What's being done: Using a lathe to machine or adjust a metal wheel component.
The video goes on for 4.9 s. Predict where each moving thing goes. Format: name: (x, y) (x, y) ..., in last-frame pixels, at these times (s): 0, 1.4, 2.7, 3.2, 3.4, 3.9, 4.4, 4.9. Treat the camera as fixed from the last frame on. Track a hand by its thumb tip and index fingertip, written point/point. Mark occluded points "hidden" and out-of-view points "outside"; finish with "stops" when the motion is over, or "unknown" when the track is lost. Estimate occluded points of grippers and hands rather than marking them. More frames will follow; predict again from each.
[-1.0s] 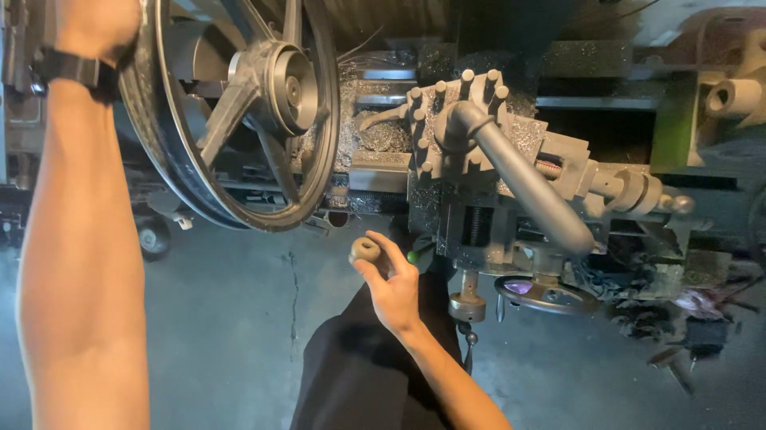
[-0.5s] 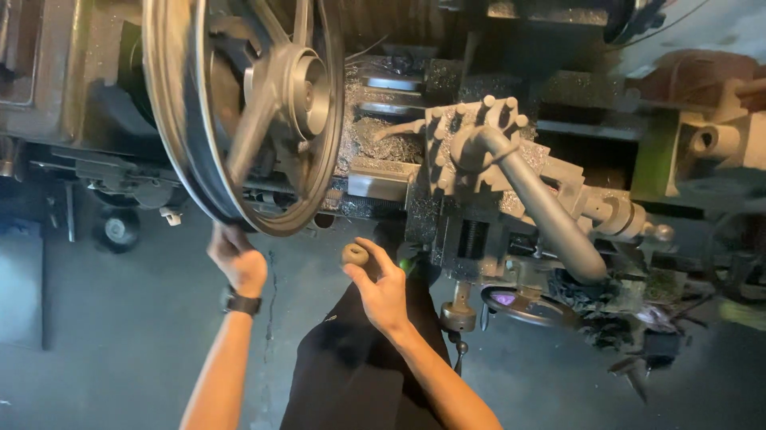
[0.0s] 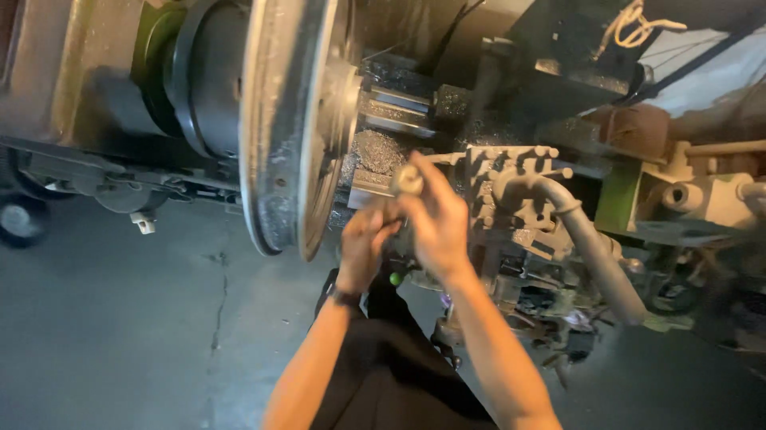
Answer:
spoked metal motorcycle wheel: (299, 105) (317, 98) (329, 84) (314, 87) (323, 88) (327, 90) (304, 90) (301, 114)
small cylindrical metal bushing: (408, 180) (366, 77) (415, 121) (365, 71) (366, 74) (367, 49) (402, 65) (420, 117)
left hand: (380, 217)/(392, 208) (356, 138)/(359, 130) (330, 236)/(326, 225) (343, 129)/(352, 102) (354, 124)/(361, 104) (360, 126)/(369, 114) (363, 215)/(370, 209) (262, 79)/(267, 112)
right hand: (402, 197)/(412, 157) (364, 96)/(358, 54) (404, 137)/(421, 98) (359, 89)/(364, 47) (361, 91)/(361, 52) (374, 69)/(370, 25) (390, 84)/(407, 41) (407, 132)/(426, 93)

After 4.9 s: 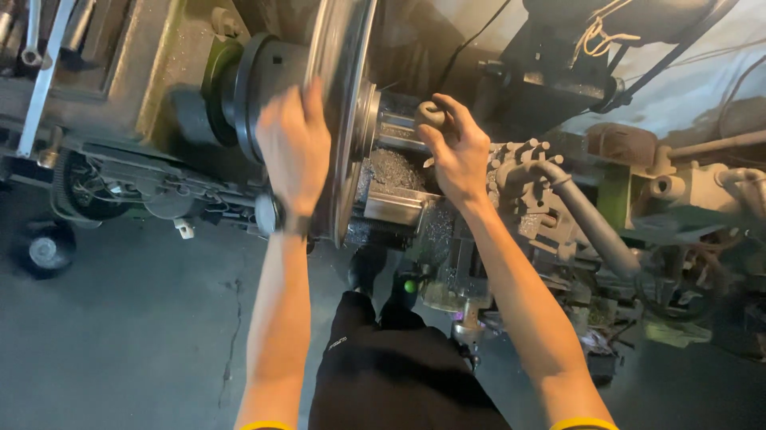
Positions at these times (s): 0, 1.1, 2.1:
spoked metal motorcycle wheel: (335, 117) (361, 122) (350, 117)
small cylindrical metal bushing: (431, 115) (391, 93) (390, 95)
left hand: (314, 82)/(313, 111) (379, 148)/(384, 138) (377, 138)/(387, 127)
right hand: (421, 126)/(435, 95) (386, 109)/(388, 77) (388, 111)/(392, 81)

